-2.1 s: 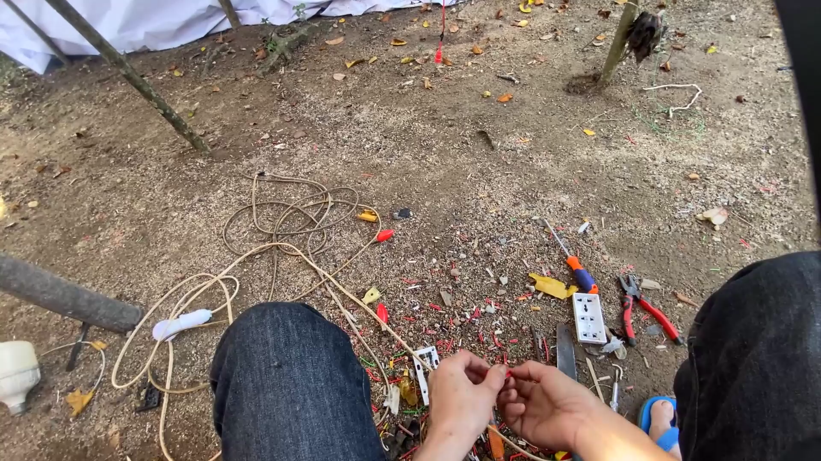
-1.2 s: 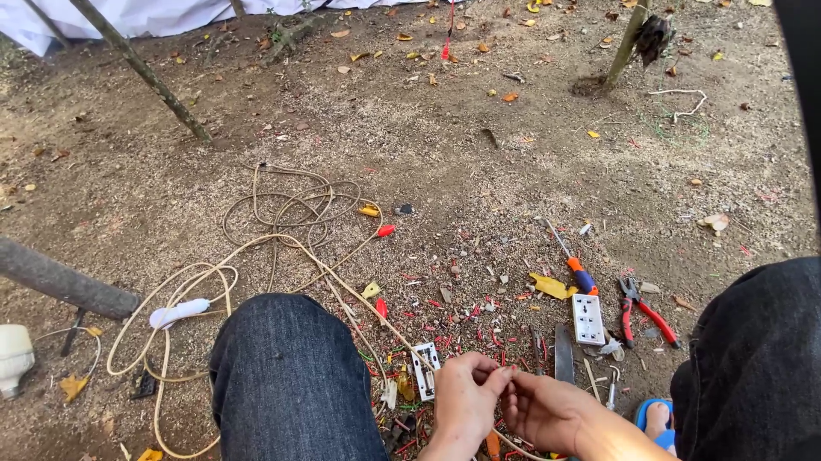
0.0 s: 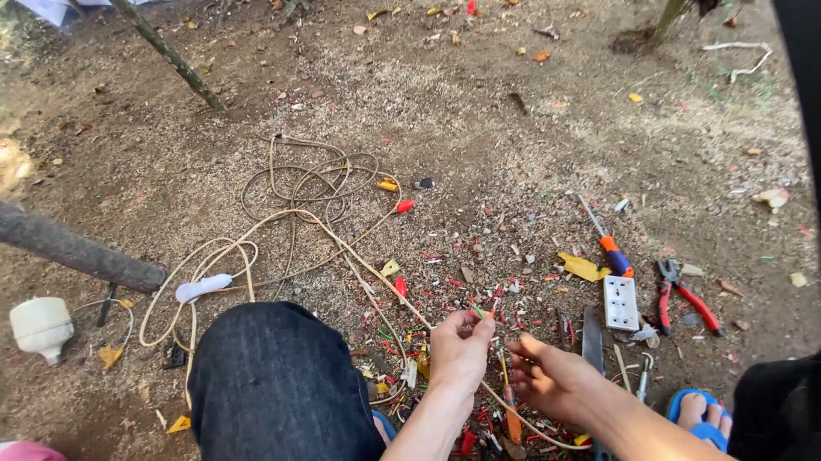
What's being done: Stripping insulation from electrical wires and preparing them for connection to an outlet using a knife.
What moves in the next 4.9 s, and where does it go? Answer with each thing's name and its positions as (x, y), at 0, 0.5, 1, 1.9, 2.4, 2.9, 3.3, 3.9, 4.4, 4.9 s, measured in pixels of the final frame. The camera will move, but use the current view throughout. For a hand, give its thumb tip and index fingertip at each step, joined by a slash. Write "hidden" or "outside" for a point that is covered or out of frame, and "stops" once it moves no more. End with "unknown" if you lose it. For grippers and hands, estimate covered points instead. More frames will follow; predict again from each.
knife with blue handle: (593, 352) (659, 320) (669, 337) (609, 309) (584, 303) (578, 338) (578, 350) (571, 348) (569, 353) (570, 355)
beige cable with red and green wire ends: (482, 319) (531, 296) (548, 300) (491, 295) (489, 311) (490, 315) (488, 320) (486, 322) (487, 329) (488, 330)
left hand: (487, 323)/(490, 323) (539, 303)/(540, 302) (557, 305)/(554, 306) (491, 305)/(505, 311) (494, 311)/(501, 310) (487, 321)/(498, 324) (485, 324)/(495, 329) (486, 330)/(492, 336) (484, 337)/(490, 345) (490, 337)/(492, 345)
right hand: (525, 335)/(512, 348) (666, 358)/(670, 369) (656, 370)/(680, 386) (544, 338)/(538, 325) (490, 346)/(510, 293) (501, 334)/(509, 310) (502, 333)/(499, 322) (499, 333)/(499, 323) (497, 335)/(497, 337) (498, 334)/(499, 339)

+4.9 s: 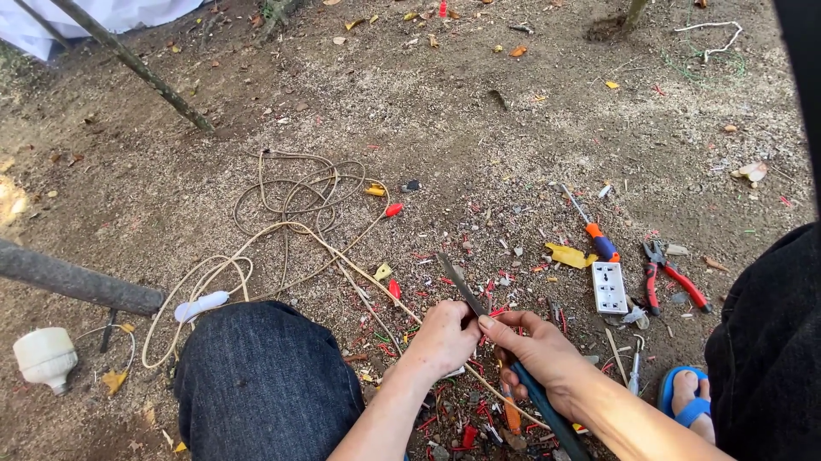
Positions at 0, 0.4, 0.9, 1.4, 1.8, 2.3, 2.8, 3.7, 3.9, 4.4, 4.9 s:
knife with blue handle: (504, 351) (506, 350) (507, 349) (505, 350) (506, 349) (506, 347) (502, 348) (523, 326) (519, 326) (514, 341) (540, 334)
beige cable with red and green wire ends: (480, 318) (480, 315) (484, 313) (475, 311) (476, 310) (480, 310) (482, 317) (472, 300) (482, 337) (483, 349) (506, 348)
left hand: (481, 324)/(485, 333) (476, 326)/(483, 337) (473, 330)/(483, 329) (476, 323)/(481, 339) (481, 323)/(485, 338) (484, 323)/(490, 334) (483, 329)/(492, 345) (470, 311)/(488, 323) (477, 354)/(477, 376) (485, 347)/(497, 366) (494, 360)/(497, 381)
right hand: (486, 321)/(491, 326) (488, 322)/(490, 319) (491, 319)/(497, 314) (486, 324)/(486, 310) (486, 321)/(483, 313) (489, 315)/(487, 313) (490, 322)/(490, 323) (483, 327)/(506, 296) (520, 341)/(491, 307) (508, 354)/(509, 352) (516, 354)/(522, 356)

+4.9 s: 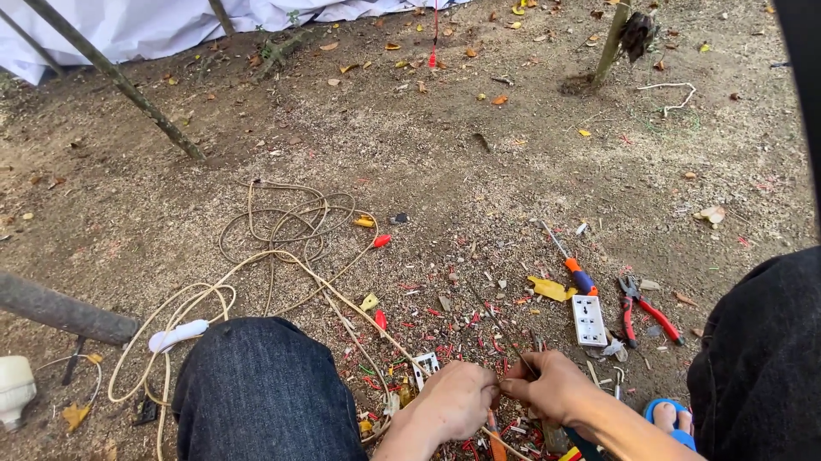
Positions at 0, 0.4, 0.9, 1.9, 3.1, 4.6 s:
knife with blue handle: (529, 369) (525, 371) (505, 376) (525, 343) (523, 391) (514, 380)
beige cable with red and green wire ends: (496, 383) (498, 384) (497, 388) (495, 351) (471, 325) (472, 328)
left hand: (485, 395)/(488, 416) (493, 400)/(489, 418) (494, 375)/(510, 412) (483, 365)/(490, 370) (461, 330)/(479, 339) (463, 338)/(473, 346)
right hand: (505, 389)/(511, 391) (510, 392)/(513, 392) (514, 389)/(515, 383) (503, 351)/(507, 368) (489, 349)/(481, 322) (493, 356)/(487, 319)

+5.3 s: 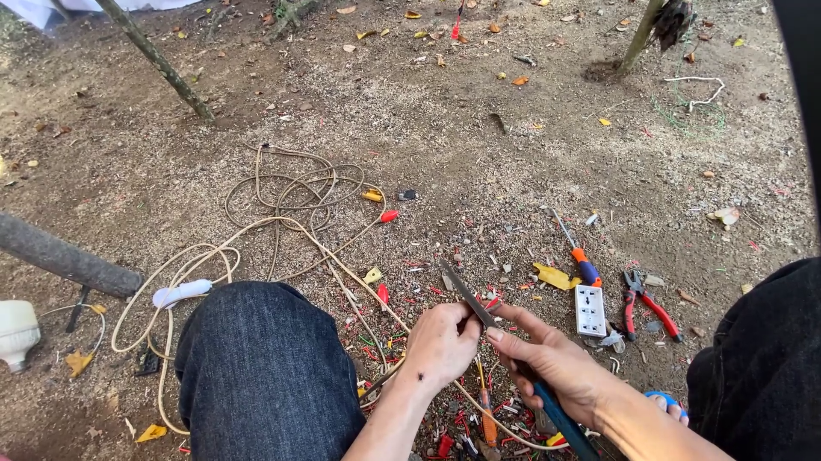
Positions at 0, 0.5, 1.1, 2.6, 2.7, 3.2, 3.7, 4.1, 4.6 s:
knife with blue handle: (520, 362) (517, 361) (518, 361) (519, 365) (519, 366) (522, 365) (539, 349) (540, 360) (540, 349)
beige cable with red and green wire ends: (478, 315) (479, 316) (484, 320) (481, 322) (481, 323) (471, 325) (497, 337) (501, 339) (462, 349)
left hand: (474, 325)/(486, 333) (477, 326)/(486, 337) (476, 336)/(483, 343) (476, 331)/(491, 338) (477, 333)/(491, 341) (466, 340)/(474, 347) (490, 352)/(502, 354) (489, 351)/(499, 354) (463, 354)/(462, 360)
right hand: (498, 335)/(489, 309) (498, 337)/(488, 314) (499, 333)/(497, 324) (499, 336)/(493, 325) (498, 336)/(495, 327) (485, 341)/(493, 338) (507, 341)/(509, 346) (511, 342)/(509, 355) (519, 341)/(518, 355)

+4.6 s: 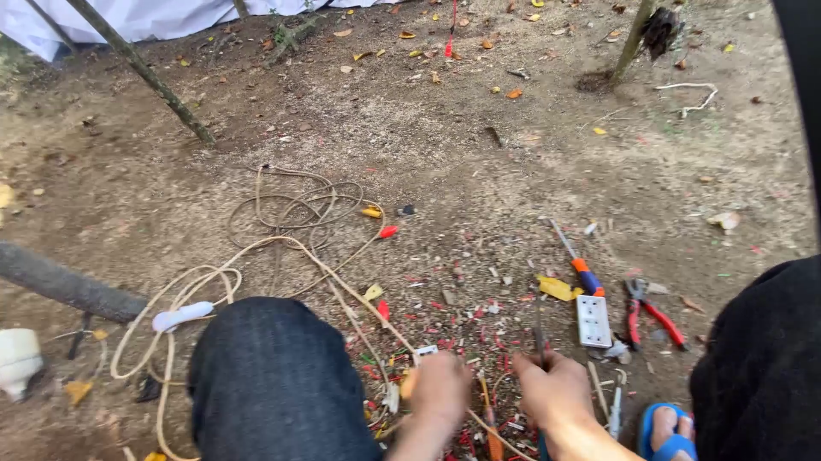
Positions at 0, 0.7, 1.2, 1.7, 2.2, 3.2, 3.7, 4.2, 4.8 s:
knife with blue handle: (541, 365) (554, 358) (552, 352) (554, 349) (540, 369) (521, 381) stops
beige cable with red and green wire ends: (464, 368) (510, 359) (505, 344) (509, 339) (473, 306) (474, 322) (474, 322) (477, 323) (480, 326)
left hand: (465, 373)/(465, 379) (506, 369)/(504, 387) (502, 357)/(506, 357) (505, 357)/(510, 341) (470, 309)/(486, 324) (466, 329)/(486, 333) (467, 326)/(482, 340) (472, 330)/(488, 333) (476, 339)/(487, 344)
right hand: (520, 358)/(520, 372) (528, 341)/(526, 357) (524, 329)/(527, 361) (528, 331)/(528, 332) (553, 286)/(495, 315) (498, 355)/(485, 318) (500, 355)/(483, 322) (503, 354)/(484, 325) (504, 351)/(487, 328)

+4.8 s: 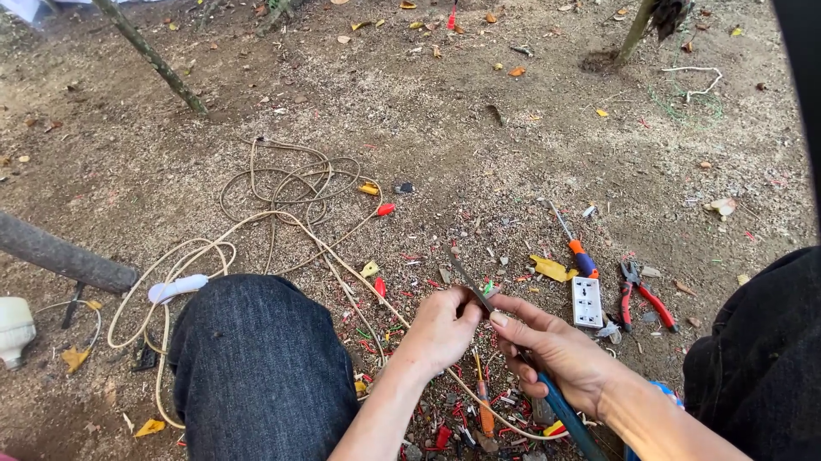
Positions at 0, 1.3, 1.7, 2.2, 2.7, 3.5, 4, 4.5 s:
knife with blue handle: (520, 351) (516, 351) (515, 351) (516, 352) (516, 356) (514, 358) (544, 364) (526, 329)
beige cable with red and green wire ends: (478, 297) (475, 304) (478, 305) (480, 309) (483, 316) (485, 326) (482, 313) (494, 332)
left hand: (474, 309)/(485, 315) (468, 312)/(483, 319) (474, 312)/(487, 326) (477, 319)/(488, 329) (474, 329)/(488, 339) (475, 339)/(481, 355) (474, 320)/(485, 338) (483, 339)/(499, 349)
right hand: (502, 321)/(485, 300) (501, 325)/(485, 306) (498, 325)/(489, 315) (499, 326)/(488, 316) (498, 330)/(491, 328) (495, 333)/(499, 342) (504, 310)/(506, 292) (508, 336)/(511, 334)

